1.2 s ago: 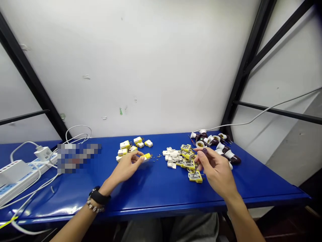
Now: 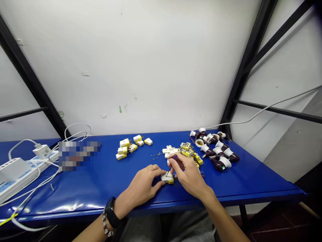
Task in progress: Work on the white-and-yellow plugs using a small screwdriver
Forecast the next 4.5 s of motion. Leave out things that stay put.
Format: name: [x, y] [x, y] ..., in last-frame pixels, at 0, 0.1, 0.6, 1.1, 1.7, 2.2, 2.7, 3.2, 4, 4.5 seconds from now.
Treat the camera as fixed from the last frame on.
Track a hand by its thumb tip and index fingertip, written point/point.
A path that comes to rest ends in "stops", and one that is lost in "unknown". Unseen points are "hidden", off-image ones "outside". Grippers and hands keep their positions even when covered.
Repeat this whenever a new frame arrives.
small dark-handled screwdriver: [174, 162] [170, 162] [167, 159] [166, 159] [167, 158] [167, 160] [169, 158] [174, 159] [184, 156] [184, 169]
white plug cover: [166, 177] [166, 177] [166, 177] [166, 176] hidden hidden hidden [165, 178] [166, 178] [163, 160]
left hand: [163, 182]/[168, 175] [164, 181]/[169, 175] [164, 171]/[168, 176] [167, 170]/[168, 175] [169, 171]/[170, 173] [168, 173]/[172, 171] [166, 171]/[169, 173] [166, 185]/[166, 172] [158, 162]/[161, 159] [165, 166]/[167, 158]
right hand: [169, 159]/[166, 162] [166, 159]/[164, 163] [163, 159]/[157, 159] [163, 155]/[159, 153] [166, 151]/[161, 149] [165, 153]/[159, 151] [162, 155]/[159, 147] [175, 150]/[171, 149] [178, 159]/[178, 165] [176, 181]/[177, 173]

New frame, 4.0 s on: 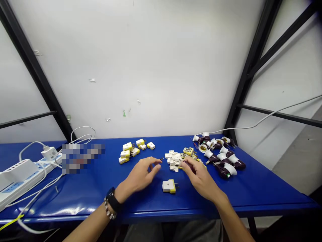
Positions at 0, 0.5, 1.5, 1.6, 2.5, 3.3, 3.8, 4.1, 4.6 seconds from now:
small dark-handled screwdriver: [187, 163] [187, 176] [206, 171] [205, 171] [196, 165] [170, 166] [167, 165] [171, 165] [166, 164]
white-and-yellow plug: [169, 186] [176, 182] [196, 174] [195, 175] hidden [198, 176] stops
white-and-yellow plug: [125, 155] [125, 155] [126, 153] [125, 154] [159, 184] [164, 186] [166, 186] stops
white plug cover: [168, 184] [166, 166] hidden hidden hidden hidden hidden hidden hidden
left hand: [161, 168]/[164, 164] [168, 172]/[169, 164] [129, 153]/[127, 143] [128, 152]/[125, 142] [157, 185]/[158, 174] [163, 188]/[166, 182] [164, 178]/[170, 178] [164, 179]/[170, 180] [166, 178]/[168, 180]
right hand: [181, 165]/[181, 171] [179, 189]/[180, 180] [199, 180]/[199, 168] [200, 180]/[199, 168] [189, 159]/[185, 167] [164, 162]/[164, 171] [163, 162]/[163, 168] [163, 162]/[164, 163] [161, 163]/[158, 161]

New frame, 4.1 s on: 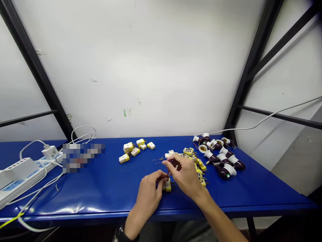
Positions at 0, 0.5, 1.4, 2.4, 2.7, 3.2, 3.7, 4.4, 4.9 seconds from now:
small dark-handled screwdriver: [172, 165] [167, 163] [168, 165] [177, 160] [191, 157] [197, 155] [198, 154] [180, 178] [192, 174]
white-and-yellow plug: [167, 185] [167, 185] [166, 185] [166, 184] [166, 184] [166, 184] [166, 184] [173, 184] [187, 183]
white plug cover: hidden hidden hidden [165, 181] [161, 173] [157, 161] [173, 156] hidden hidden
left hand: [164, 178]/[170, 180] [166, 177]/[168, 180] [165, 176]/[169, 175] [166, 187]/[166, 178] [163, 174]/[164, 172] [158, 157]/[156, 165] [173, 153]/[175, 153] [158, 162]/[160, 163] [166, 157]/[168, 154]
right hand: [163, 161]/[164, 163] [162, 162]/[159, 160] [161, 160]/[156, 156] [174, 156]/[170, 157] [190, 153]/[185, 154] [193, 152]/[188, 153] [194, 152]/[189, 155] [176, 188]/[176, 180] [194, 183]/[191, 177]

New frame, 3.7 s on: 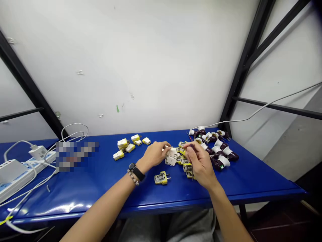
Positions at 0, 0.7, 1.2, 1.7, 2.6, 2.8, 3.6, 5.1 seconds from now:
small dark-handled screwdriver: [192, 148] [175, 172] [187, 167] [187, 167] [199, 157] [193, 154] [172, 163] [167, 161]
white-and-yellow plug: [161, 179] [168, 178] [182, 176] stops
white-and-yellow plug: [146, 141] [146, 141] [146, 141] [146, 141] [146, 138] [153, 163] [164, 176] [165, 179]
left hand: [169, 148]/[170, 148] [154, 157]/[156, 158] [162, 152]/[164, 149] [156, 151]/[156, 154] [146, 142]/[147, 138] [149, 161]/[156, 159] [162, 181]/[166, 170] [167, 170]/[169, 175]
right hand: [188, 146]/[183, 149] [171, 182]/[171, 174] [189, 175]/[186, 170] [189, 176]/[186, 171] [190, 149]/[184, 153] [185, 150]/[180, 146] [166, 159]/[163, 154] [165, 156]/[161, 155]

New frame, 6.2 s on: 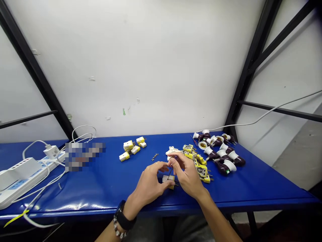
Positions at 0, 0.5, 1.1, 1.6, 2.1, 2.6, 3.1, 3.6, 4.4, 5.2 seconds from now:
small dark-handled screwdriver: [173, 163] [185, 158] [182, 162] [180, 168] [179, 178] [208, 164] [205, 160] [213, 152] [176, 164] [173, 164]
white-and-yellow plug: [169, 182] [169, 182] [169, 183] [169, 183] [170, 183] [198, 162] [196, 160] hidden hidden hidden
white-and-yellow plug: [124, 157] [124, 157] [124, 157] [124, 157] [124, 157] [124, 157] [124, 157] [125, 155] [170, 181] [171, 184]
white plug cover: [168, 179] [168, 179] [154, 160] [155, 158] [175, 152] hidden hidden hidden hidden hidden
left hand: [172, 182]/[171, 170] [169, 185]/[172, 176] [155, 155]/[152, 164] [153, 154]/[155, 158] [174, 150]/[176, 150] [152, 162]/[154, 160] [153, 160]/[154, 160] [130, 154]/[128, 152] [166, 186]/[168, 182] [167, 173]/[173, 177]
right hand: [171, 158]/[167, 156] [182, 152]/[177, 151] [175, 160]/[173, 167] [173, 166]/[174, 175] [174, 191]/[177, 181] [199, 165]/[201, 160] [194, 160]/[195, 158] [207, 147]/[200, 145] [174, 158]/[170, 161] [167, 161]/[165, 160]

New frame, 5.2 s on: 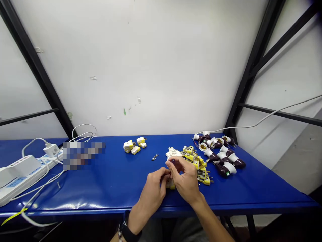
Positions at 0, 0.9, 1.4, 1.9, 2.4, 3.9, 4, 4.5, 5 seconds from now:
small dark-handled screwdriver: [173, 164] [169, 163] [170, 162] [176, 163] [188, 157] [180, 180] [179, 180] [177, 183] [204, 175]
white-and-yellow plug: [171, 184] [170, 186] [170, 185] [169, 183] [168, 182] [169, 183] [169, 183] [171, 184] [198, 180]
white-and-yellow plug: [128, 146] [128, 146] [128, 146] [128, 146] [128, 146] [128, 146] [128, 146] [129, 145] [145, 156]
left hand: [167, 173]/[172, 177] [170, 175]/[174, 176] [168, 175]/[172, 175] [171, 184]/[169, 171] [168, 184]/[170, 176] [158, 145]/[159, 143] [143, 141]/[143, 137] [129, 147]/[131, 141] [146, 158]/[147, 151]
right hand: [167, 161]/[165, 160] [168, 159]/[161, 155] [168, 159]/[162, 152] [168, 159]/[165, 157] [183, 150]/[179, 152] [175, 184]/[175, 184] [175, 183]/[175, 185] [172, 190]/[174, 183] [202, 184]/[198, 175]

